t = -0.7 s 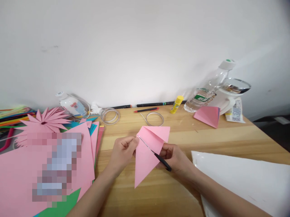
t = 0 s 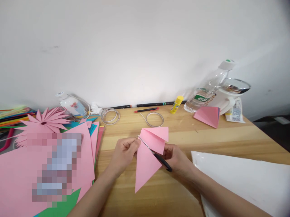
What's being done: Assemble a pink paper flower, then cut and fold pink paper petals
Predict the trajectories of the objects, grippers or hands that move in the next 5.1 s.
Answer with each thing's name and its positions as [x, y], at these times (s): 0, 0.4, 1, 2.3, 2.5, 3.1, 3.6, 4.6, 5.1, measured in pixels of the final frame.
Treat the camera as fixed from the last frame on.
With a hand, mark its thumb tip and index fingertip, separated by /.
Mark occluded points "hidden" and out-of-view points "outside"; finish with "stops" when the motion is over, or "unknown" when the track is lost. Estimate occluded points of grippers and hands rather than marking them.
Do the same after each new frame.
black-handled scissors: [156, 155] [156, 155] [155, 154] [157, 148] [161, 144] [166, 140] [165, 142] [167, 138] [156, 156]
pink paper piece: [150, 151] [150, 151] [150, 151] [149, 168] [152, 171] [151, 172] [157, 167] [151, 141] [127, 123]
left hand: [140, 140]/[135, 154] [140, 140]/[134, 154] [140, 140]/[134, 153] [144, 149]/[147, 143] [144, 148]/[146, 146] [151, 159]/[149, 149] [157, 165]/[148, 172] [154, 154]/[149, 159] [136, 134]/[135, 137]
right hand: [154, 168]/[148, 155] [154, 166]/[148, 156] [155, 168]/[149, 157] [153, 153]/[153, 143] [156, 147]/[157, 138] [158, 146]/[163, 134] [157, 146]/[160, 136] [160, 143]/[163, 133] [152, 165]/[147, 147]

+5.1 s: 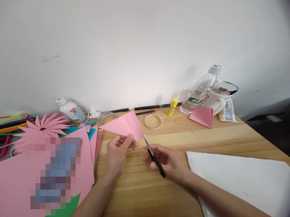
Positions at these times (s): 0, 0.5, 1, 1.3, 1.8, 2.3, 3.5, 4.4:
pink paper piece: [126, 126] [129, 129] [130, 130] [130, 130] [129, 131] [129, 131] [129, 131] [131, 133]
left hand: [135, 136]/[134, 139] [138, 139]/[138, 145] [140, 140]/[141, 145] [140, 140]/[142, 146] [140, 140]/[142, 146] [140, 140]/[142, 145] [137, 138]/[141, 145] [140, 139]/[143, 150]
right hand: [151, 165]/[145, 148] [150, 172]/[143, 159] [154, 170]/[145, 160] [153, 170]/[146, 160] [152, 170]/[147, 163] [150, 168]/[145, 160] [149, 170]/[143, 159] [149, 168]/[145, 161]

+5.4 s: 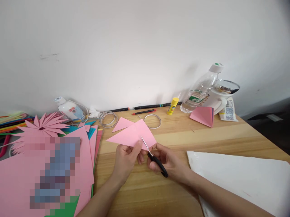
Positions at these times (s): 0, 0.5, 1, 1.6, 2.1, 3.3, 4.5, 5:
left hand: [143, 142]/[145, 153] [142, 142]/[146, 153] [143, 142]/[146, 153] [136, 138]/[138, 148] [140, 139]/[141, 156] [139, 139]/[141, 155] [140, 140]/[145, 158] [140, 140]/[144, 158]
right hand: [150, 167]/[153, 157] [151, 166]/[152, 157] [150, 166]/[151, 156] [149, 166]/[152, 156] [151, 165]/[148, 154] [149, 163]/[150, 155] [149, 162]/[147, 143] [149, 162]/[147, 141]

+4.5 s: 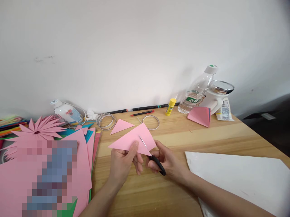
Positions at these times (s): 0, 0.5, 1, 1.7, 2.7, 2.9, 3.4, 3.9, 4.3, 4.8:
black-handled scissors: [154, 159] [154, 159] [155, 157] [155, 157] [156, 158] [159, 164] [157, 158] [154, 148] [154, 155] [191, 143]
pink paper piece: [135, 139] [135, 139] [137, 142] [137, 141] [137, 142] [138, 142] [139, 146] [126, 137] [118, 134] [122, 133]
left hand: [139, 143]/[143, 160] [139, 143]/[142, 161] [142, 145]/[145, 166] [141, 145]/[145, 166] [138, 143]/[140, 159] [140, 143]/[142, 160] [142, 145]/[143, 164] [129, 136]/[133, 147] [128, 136]/[127, 138] [132, 139]/[128, 138]
right hand: [148, 165]/[146, 145] [147, 164]/[146, 143] [149, 168]/[149, 140] [149, 166]/[148, 141] [149, 165]/[148, 141] [149, 166]/[147, 140] [149, 163]/[149, 137] [150, 155]/[151, 137] [148, 162]/[147, 150] [196, 147]/[185, 137]

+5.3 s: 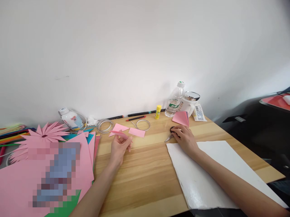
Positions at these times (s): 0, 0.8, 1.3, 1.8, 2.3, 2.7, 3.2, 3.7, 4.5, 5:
pink paper piece: [121, 135] [109, 133] [112, 133] [115, 134] [119, 134] [111, 135] [110, 134] [129, 136] [134, 136] [136, 137]
pink paper triangle: [120, 128] [120, 128] [120, 128] [120, 128] [120, 128] [120, 128] [119, 127] [141, 134] stops
small pink paper strip: [137, 132] [133, 138] [138, 142] hidden hidden hidden hidden hidden hidden hidden
thin tape roll: [143, 125] [138, 127] [150, 182] [150, 182] [151, 156] [142, 129] stops
left hand: [133, 137]/[124, 131] [123, 133]/[116, 134] [125, 134]/[117, 135] [128, 135]/[120, 136] [131, 137]/[124, 135] [123, 134]/[116, 134] [123, 133]/[116, 134] [139, 142]/[126, 130] [140, 145]/[129, 130] [141, 143]/[134, 131]
right hand: [175, 133]/[172, 131] [142, 138]/[141, 137] [146, 144]/[143, 144] [209, 200]/[194, 189] [160, 164]/[158, 167] [141, 130]/[139, 132] [125, 130]/[123, 127] [143, 140]/[143, 136] [145, 139]/[144, 139] [143, 140]/[139, 138]

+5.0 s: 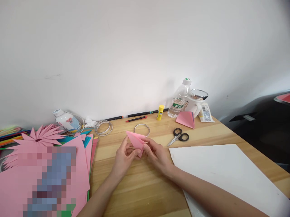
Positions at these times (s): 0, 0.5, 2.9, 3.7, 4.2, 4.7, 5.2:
pink paper piece: [136, 142] [129, 140] hidden hidden hidden hidden hidden
thin tape roll: [142, 130] [142, 130] [142, 130] [142, 130] [143, 129] [143, 122] [143, 122]
stack of pink paper triangles: [186, 119] [185, 119] [126, 142] [125, 140] [124, 141] [132, 141] [137, 140]
left hand: [141, 150]/[134, 135] [134, 144]/[131, 140] [133, 146]/[130, 142] [132, 146]/[129, 140] [130, 144]/[127, 142] [134, 145]/[132, 140] [130, 143]/[127, 135]
right hand: [143, 147]/[139, 143] [189, 118]/[198, 115] unknown

